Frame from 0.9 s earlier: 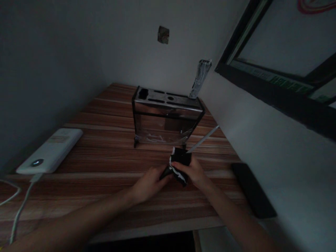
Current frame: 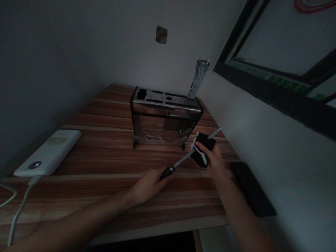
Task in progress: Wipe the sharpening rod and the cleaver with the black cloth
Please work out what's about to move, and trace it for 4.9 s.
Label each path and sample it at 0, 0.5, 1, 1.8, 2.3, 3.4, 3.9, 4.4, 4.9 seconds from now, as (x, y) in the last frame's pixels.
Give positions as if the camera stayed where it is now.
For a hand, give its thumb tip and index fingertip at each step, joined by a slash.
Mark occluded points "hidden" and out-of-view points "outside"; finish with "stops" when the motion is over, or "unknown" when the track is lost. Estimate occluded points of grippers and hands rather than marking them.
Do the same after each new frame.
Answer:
sharpening rod with black handle: (186, 157) (188, 161) (187, 160) (187, 151) (188, 151) (187, 150) (188, 150) (185, 156) (188, 160)
black cloth with white edge: (203, 149) (223, 142) (223, 141) (179, 165) (179, 165) (177, 164) (179, 163) (200, 148) (222, 140)
right hand: (196, 143)/(199, 138) (220, 134)/(223, 130) (223, 133)/(223, 130) (171, 165)/(172, 159) (175, 164)/(175, 155) (170, 164)/(171, 160) (172, 161)/(174, 157) (196, 142)/(196, 138) (225, 132)/(223, 129)

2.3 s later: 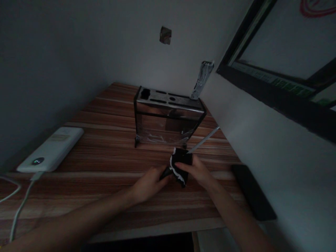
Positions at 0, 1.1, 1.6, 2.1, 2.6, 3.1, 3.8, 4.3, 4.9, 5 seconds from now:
sharpening rod with black handle: (190, 152) (189, 151) (189, 151) (186, 157) (189, 161) (189, 162) (195, 146) (189, 152) (193, 150) (195, 148)
black cloth with white edge: (181, 166) (178, 165) (180, 164) (202, 150) (224, 142) (225, 142) (187, 160) (180, 166) (184, 164) (186, 161)
right hand: (176, 165)/(176, 156) (172, 164)/(173, 161) (174, 162)/(175, 157) (198, 143)/(198, 139) (227, 134)/(226, 131) (229, 134)/(228, 132) (182, 155)/(182, 152) (173, 166)/(174, 162) (176, 161)/(178, 155) (179, 159)/(181, 153)

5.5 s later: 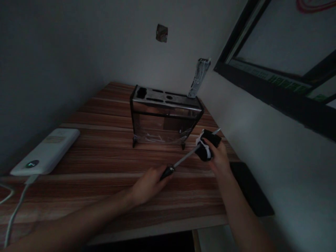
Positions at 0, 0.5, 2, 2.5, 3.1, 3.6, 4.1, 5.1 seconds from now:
sharpening rod with black handle: (185, 157) (187, 159) (189, 151) (193, 146) (186, 157) (188, 160) (184, 158) (190, 151)
black cloth with white edge: (207, 145) (222, 139) (179, 165) (185, 159) (210, 143) (223, 139) (197, 151) (180, 164)
right hand: (203, 139)/(205, 134) (221, 133)/(222, 130) (172, 164)/(174, 156) (178, 156)/(181, 151) (207, 137)/(210, 132) (222, 133)/(224, 129) (191, 147)/(193, 142) (173, 164)/(174, 156)

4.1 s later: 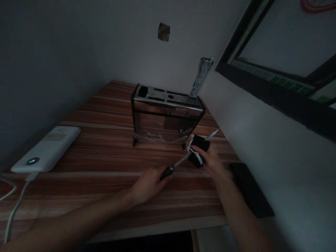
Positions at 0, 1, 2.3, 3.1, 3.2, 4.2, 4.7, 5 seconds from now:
sharpening rod with black handle: (185, 157) (190, 151) (188, 160) (194, 147) (188, 152) (193, 148) (186, 158) (187, 158)
black cloth with white edge: (198, 150) (180, 164) (225, 140) (187, 160) (179, 165) (186, 160) (209, 145) (217, 141)
right hand: (192, 147)/(194, 142) (173, 164)/(175, 155) (224, 133)/(225, 130) (180, 157)/(180, 153) (173, 163)/(174, 158) (179, 157)/(181, 151) (205, 139)/(204, 135) (216, 135)/(215, 131)

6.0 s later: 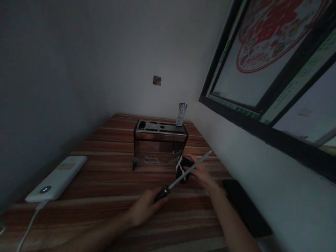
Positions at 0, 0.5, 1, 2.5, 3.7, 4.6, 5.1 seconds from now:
sharpening rod with black handle: (181, 177) (183, 180) (186, 186) (143, 66) (161, 91) (166, 114) (163, 124)
black cloth with white edge: (184, 168) (172, 175) (158, 184) (162, 188) stops
left hand: (167, 197)/(165, 201) (168, 200)/(167, 202) (168, 207)/(166, 207) (121, 31)/(117, 29) (164, 50)/(159, 57) (172, 95)/(171, 98) (167, 113)/(166, 114)
right hand: (185, 167)/(185, 156) (179, 177)/(177, 169) (170, 184)/(167, 187) (187, 149)/(188, 145) (185, 151)/(186, 145) stops

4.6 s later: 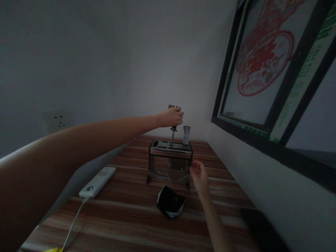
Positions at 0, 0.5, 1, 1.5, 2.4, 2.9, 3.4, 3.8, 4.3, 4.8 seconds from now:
sharpening rod with black handle: (173, 134) (171, 142) (172, 145) (172, 146) (170, 141) stops
left hand: (177, 121)/(177, 122) (175, 134)/(174, 135) (175, 138)/(175, 139) (176, 139)/(176, 140) (192, 163)/(193, 161) (173, 197)/(180, 198) (166, 207)/(171, 209) (163, 207)/(171, 210) stops
right hand: (191, 168)/(193, 163) (191, 169)/(193, 163) (192, 168)/(193, 163) (191, 169)/(192, 164) (192, 169)/(193, 164) (195, 168)/(197, 163) (197, 168)/(199, 164) (196, 144)/(194, 139) (190, 137)/(182, 136) (183, 135)/(185, 136)

